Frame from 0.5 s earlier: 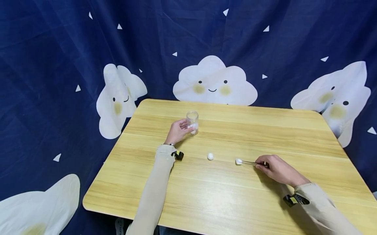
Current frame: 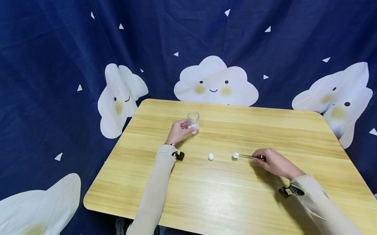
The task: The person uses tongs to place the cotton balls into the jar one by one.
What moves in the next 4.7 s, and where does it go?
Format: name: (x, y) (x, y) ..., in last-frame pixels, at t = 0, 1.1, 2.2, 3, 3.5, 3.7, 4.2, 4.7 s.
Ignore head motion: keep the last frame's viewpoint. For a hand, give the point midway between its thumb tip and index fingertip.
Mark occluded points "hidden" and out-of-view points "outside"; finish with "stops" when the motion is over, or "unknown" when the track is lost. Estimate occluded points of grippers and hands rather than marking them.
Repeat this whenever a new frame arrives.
metal tweezers: (249, 157) (241, 141) (232, 125) (219, 115) (213, 114) (211, 113) (206, 115) (205, 116)
white cotton ball: (236, 155) (228, 140) (219, 124) (207, 115) (202, 113) (200, 113) (196, 115) (195, 116)
right hand: (253, 161) (244, 145) (234, 129) (223, 119) (216, 117) (214, 117) (210, 118) (208, 119)

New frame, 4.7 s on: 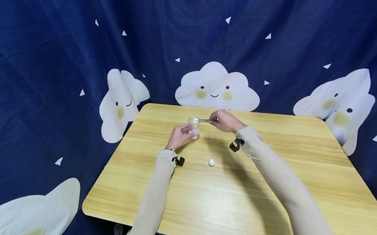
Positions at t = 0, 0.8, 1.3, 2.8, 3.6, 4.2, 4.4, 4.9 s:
metal tweezers: (206, 121) (205, 121) (205, 121) (226, 139) (228, 157) (224, 161) stops
right hand: (209, 124) (208, 124) (208, 124) (228, 143) (230, 161) (228, 167) stops

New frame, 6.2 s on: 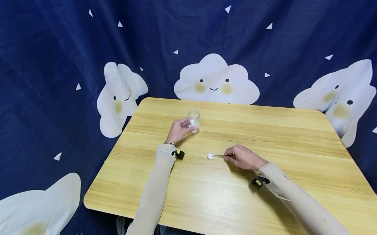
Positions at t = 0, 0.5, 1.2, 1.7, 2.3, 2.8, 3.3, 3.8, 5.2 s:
metal tweezers: (221, 155) (222, 155) (225, 147) (226, 136) (223, 126) (220, 117) (216, 111) (209, 110) (204, 114)
white cotton ball: (210, 156) (210, 156) (213, 148) (213, 136) (212, 126) (208, 117) (204, 111) (199, 111) (194, 115)
right hand: (226, 161) (226, 160) (229, 151) (229, 140) (227, 130) (223, 121) (218, 115) (212, 114) (207, 118)

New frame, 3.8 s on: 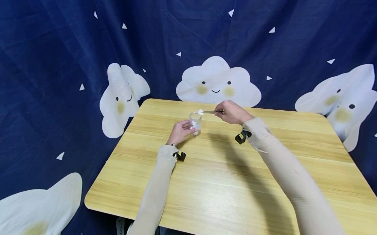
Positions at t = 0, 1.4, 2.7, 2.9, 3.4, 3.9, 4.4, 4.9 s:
metal tweezers: (211, 112) (206, 116) (220, 115) (225, 117) (236, 123) (240, 129) (241, 132) (240, 132)
right hand: (214, 116) (209, 120) (222, 119) (229, 122) (240, 129) (245, 135) (244, 138) (244, 138)

